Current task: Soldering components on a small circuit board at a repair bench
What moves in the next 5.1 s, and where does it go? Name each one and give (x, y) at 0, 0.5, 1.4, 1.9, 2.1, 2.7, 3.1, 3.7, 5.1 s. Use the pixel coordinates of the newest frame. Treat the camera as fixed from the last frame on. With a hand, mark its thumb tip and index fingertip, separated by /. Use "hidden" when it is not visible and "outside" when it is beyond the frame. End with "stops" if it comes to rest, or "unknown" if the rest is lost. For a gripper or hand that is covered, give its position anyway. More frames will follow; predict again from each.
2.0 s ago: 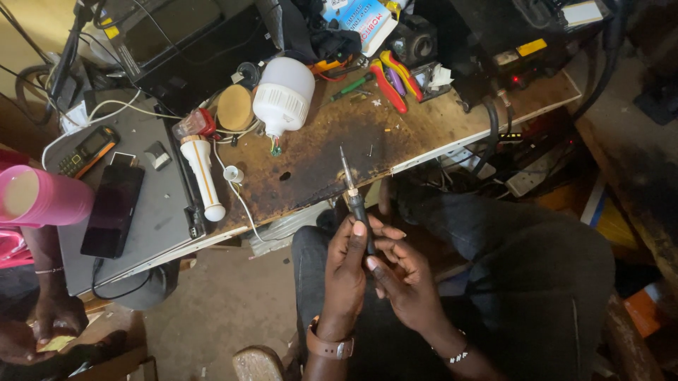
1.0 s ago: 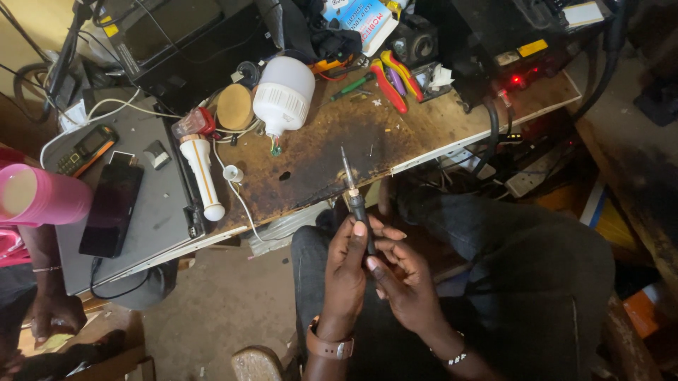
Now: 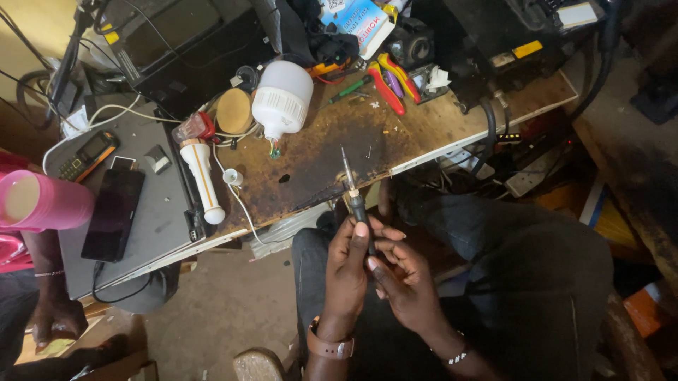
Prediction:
black-handled soldering iron: (357, 206) (356, 208) (356, 209) (351, 208) (351, 209) (354, 209) (453, 160) (589, 173) (587, 183)
left hand: (363, 227)/(380, 230) (368, 229)/(378, 234) (370, 237)/(382, 228) (348, 221)/(374, 212) (342, 220)/(370, 203) (357, 222)/(369, 216) (452, 173)/(469, 179) (577, 168)/(574, 179) (595, 178)/(578, 187)
right hand: (370, 261)/(365, 250) (371, 263)/(363, 250) (370, 261)/(364, 252) (368, 263)/(366, 247) (367, 264)/(364, 252) (377, 265)/(370, 255) (632, 254)/(621, 245) outside (644, 215)/(666, 229)

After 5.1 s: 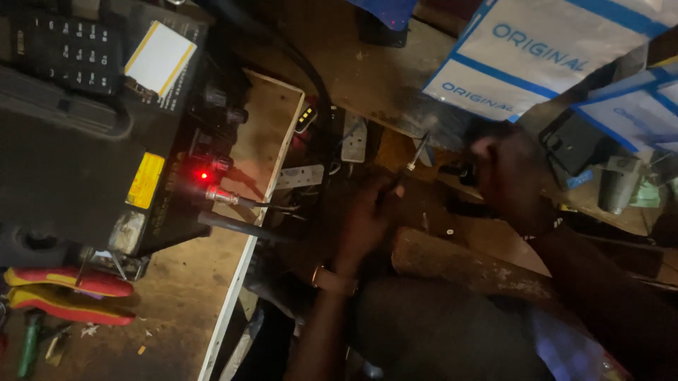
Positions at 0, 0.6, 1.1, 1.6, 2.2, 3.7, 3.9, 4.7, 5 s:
left hand: (405, 180)/(399, 177) (405, 197)/(398, 168) (410, 176)/(404, 169) (411, 174)/(404, 173) (409, 172)/(403, 170) stops
right hand: (469, 146)/(495, 150) (451, 123)/(451, 124) (440, 135)/(438, 128) (448, 129)/(444, 122) (447, 132)/(444, 131) (444, 130)/(442, 127) (451, 131)/(452, 128) (444, 122)/(446, 119) (445, 124)/(444, 119)

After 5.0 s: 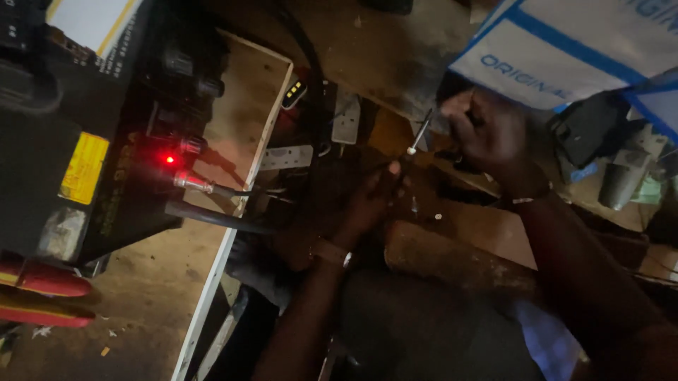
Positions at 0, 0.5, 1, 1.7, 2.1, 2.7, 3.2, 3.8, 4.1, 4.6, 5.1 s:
black-handled soldering iron: (404, 162) (402, 161) (401, 160) (400, 157) (401, 158) (400, 156) (402, 159) (400, 158) stops
left hand: (400, 164)/(397, 168) (409, 179)/(392, 168) (395, 156)/(393, 168) (394, 151)/(386, 156) (387, 156)/(379, 171) (384, 161)/(389, 178) (404, 163)/(399, 165) (396, 173)/(390, 172) (392, 165)/(393, 158) (388, 159)/(390, 163) (396, 166)/(385, 171)
right hand: (448, 110)/(447, 104) (448, 110)/(444, 107) (449, 115)/(467, 127) (444, 115)/(444, 114) (449, 108)/(450, 105) (445, 116)/(449, 109) (454, 112)/(461, 118) (444, 120)/(468, 125) (448, 111)/(448, 113) (453, 106)/(449, 101) (446, 114)/(444, 116)

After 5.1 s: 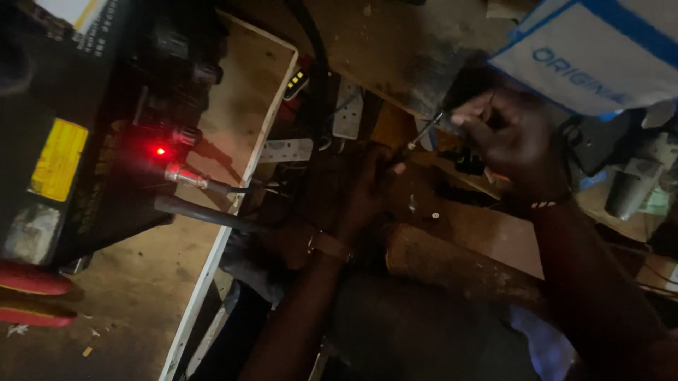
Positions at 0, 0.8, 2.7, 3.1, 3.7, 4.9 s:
black-handled soldering iron: (402, 155) (401, 158) (400, 155) (507, 177) hidden outside
left hand: (402, 165)/(389, 170) (402, 167)/(392, 163) (365, 163)/(366, 157) (506, 207)/(503, 168) unknown
right hand: (459, 113)/(456, 115) (466, 105)/(460, 110) (464, 90)/(461, 96) (597, 160)/(567, 116) outside outside/(117, 358)

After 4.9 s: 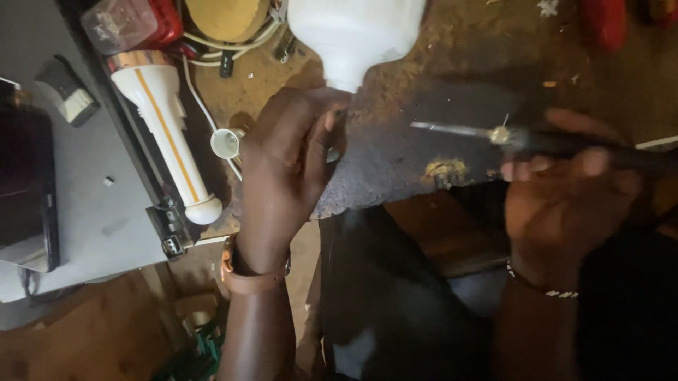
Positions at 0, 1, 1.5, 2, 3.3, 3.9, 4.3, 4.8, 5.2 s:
black-handled soldering iron: (535, 141) (543, 148) (551, 146) (536, 154) (645, 300) (634, 219) outside (583, 129) (584, 130)
small green circuit board: (333, 153) (393, 104) (392, 124) (396, 97) (479, 152) (479, 152) (446, 122) (415, 94) (408, 84)
large white LED bulb: (355, 23) (335, 42) (338, 87) (337, 18) (465, 14) (465, 14) (465, 14) outside outside
left hand: (329, 114)/(345, 99) (400, 131)/(391, 97) (399, 132)/(386, 110) (398, 126)/(385, 100) outside/(672, 295) outside/(626, 178) (422, 131)/(413, 104) (396, 112)/(393, 99) (388, 105)/(396, 72)
right hand: (603, 155)/(560, 125) (587, 156)/(567, 139) (578, 163)/(582, 161) (601, 160)/(570, 133) outside outside outside (672, 145)/(620, 119) (674, 138)/(627, 118)

